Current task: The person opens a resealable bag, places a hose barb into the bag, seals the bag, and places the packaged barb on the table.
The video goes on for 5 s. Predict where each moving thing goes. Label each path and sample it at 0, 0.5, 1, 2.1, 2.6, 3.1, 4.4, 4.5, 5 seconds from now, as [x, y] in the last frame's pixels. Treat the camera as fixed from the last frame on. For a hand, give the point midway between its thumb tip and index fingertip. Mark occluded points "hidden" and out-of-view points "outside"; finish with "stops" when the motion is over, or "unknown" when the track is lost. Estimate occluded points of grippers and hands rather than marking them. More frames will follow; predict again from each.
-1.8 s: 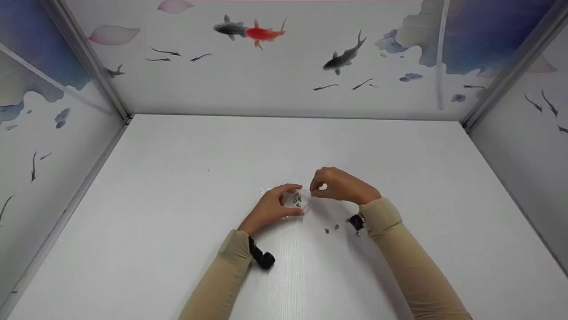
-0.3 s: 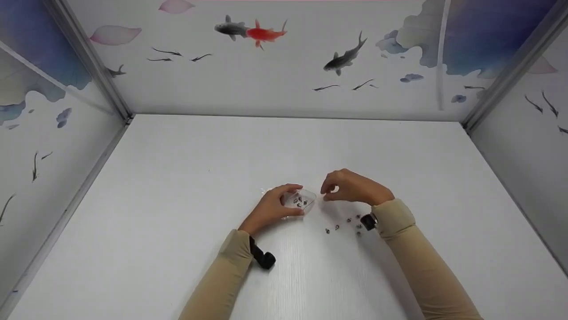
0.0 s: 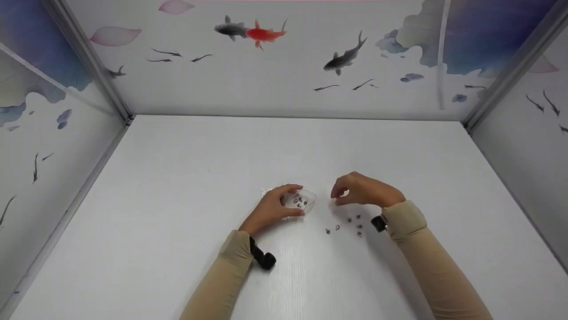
small metal hose barb: [359, 216] [359, 216] [358, 216] [352, 212] [342, 202] [327, 195] hidden hidden hidden
right hand: [338, 203] [353, 211] [360, 216] [355, 213] [346, 204] [331, 197] [315, 195] [315, 195] [326, 202]

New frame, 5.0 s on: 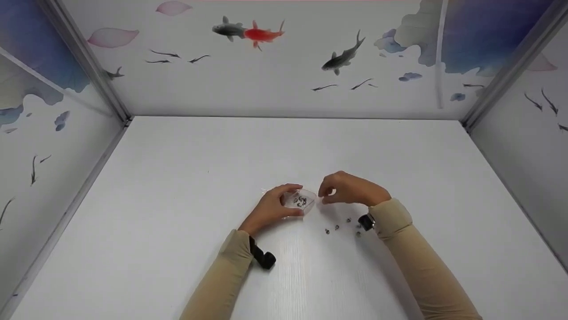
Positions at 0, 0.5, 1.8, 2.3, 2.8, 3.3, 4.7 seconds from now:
small metal hose barb: [349, 220] [349, 220] [345, 217] [335, 208] [327, 199] [317, 196] [306, 196]
right hand: [325, 202] [343, 212] [348, 218] [340, 208] [331, 202] [320, 198] [312, 197]

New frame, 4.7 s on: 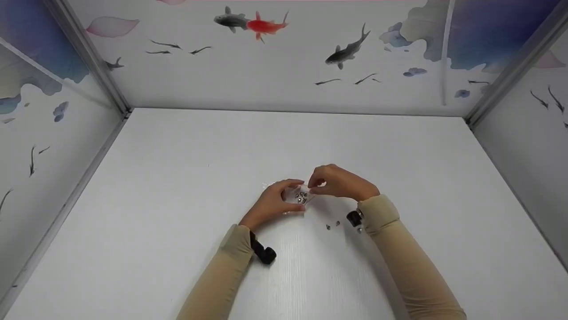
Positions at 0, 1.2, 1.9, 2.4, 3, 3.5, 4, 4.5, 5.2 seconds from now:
small metal hose barb: [337, 223] [337, 223] [338, 223] [334, 221] [332, 217] [327, 205] [320, 196] [314, 191] [308, 190]
right hand: [314, 192] [338, 219] [340, 224] [338, 223] [336, 217] [332, 207] [325, 198] [318, 193] [314, 192]

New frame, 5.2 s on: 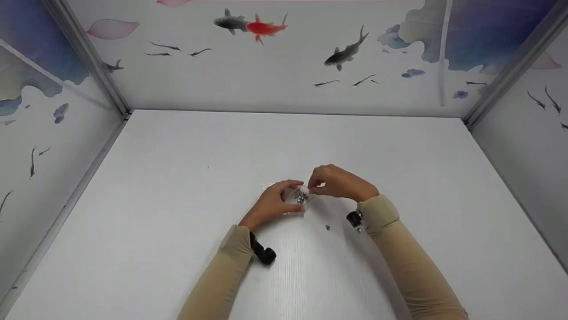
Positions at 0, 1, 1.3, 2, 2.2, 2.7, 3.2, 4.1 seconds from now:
small metal hose barb: [328, 228] [328, 228] [328, 228] [327, 228] [326, 227] [325, 220] [322, 206] [308, 192]
right hand: [313, 192] [329, 214] [332, 223] [331, 229] [331, 228] [330, 223] [327, 207] [314, 195]

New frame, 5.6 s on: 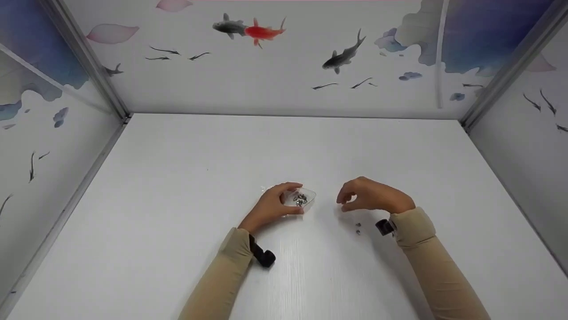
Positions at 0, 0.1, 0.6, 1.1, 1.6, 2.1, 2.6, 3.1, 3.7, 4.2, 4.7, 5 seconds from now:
small metal hose barb: [358, 225] [358, 225] [358, 225] [357, 224] [355, 222] [352, 219] [338, 208] [322, 199] [311, 195] [306, 194] hidden hidden
right hand: [344, 209] [348, 211] [358, 221] [361, 225] [361, 224] [358, 220] [344, 210] [327, 200] [314, 196] [312, 196] [322, 199] [333, 204]

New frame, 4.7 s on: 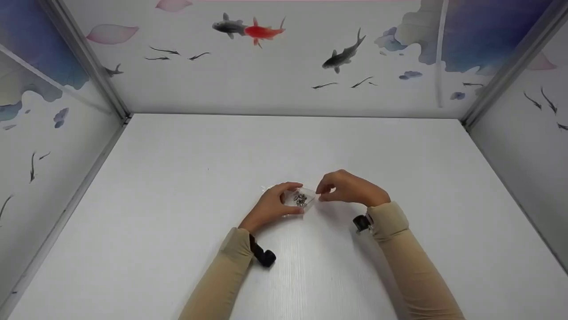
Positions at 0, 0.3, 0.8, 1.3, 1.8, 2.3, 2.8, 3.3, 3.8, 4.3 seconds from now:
small metal hose barb: [358, 231] [358, 231] [358, 231] [358, 231] [357, 231] [354, 229] [345, 220] [335, 207] [322, 198] [311, 194]
right hand: [323, 199] [334, 204] [353, 216] [361, 230] [361, 232] [358, 229] [350, 220] [339, 208] [325, 200] [315, 195]

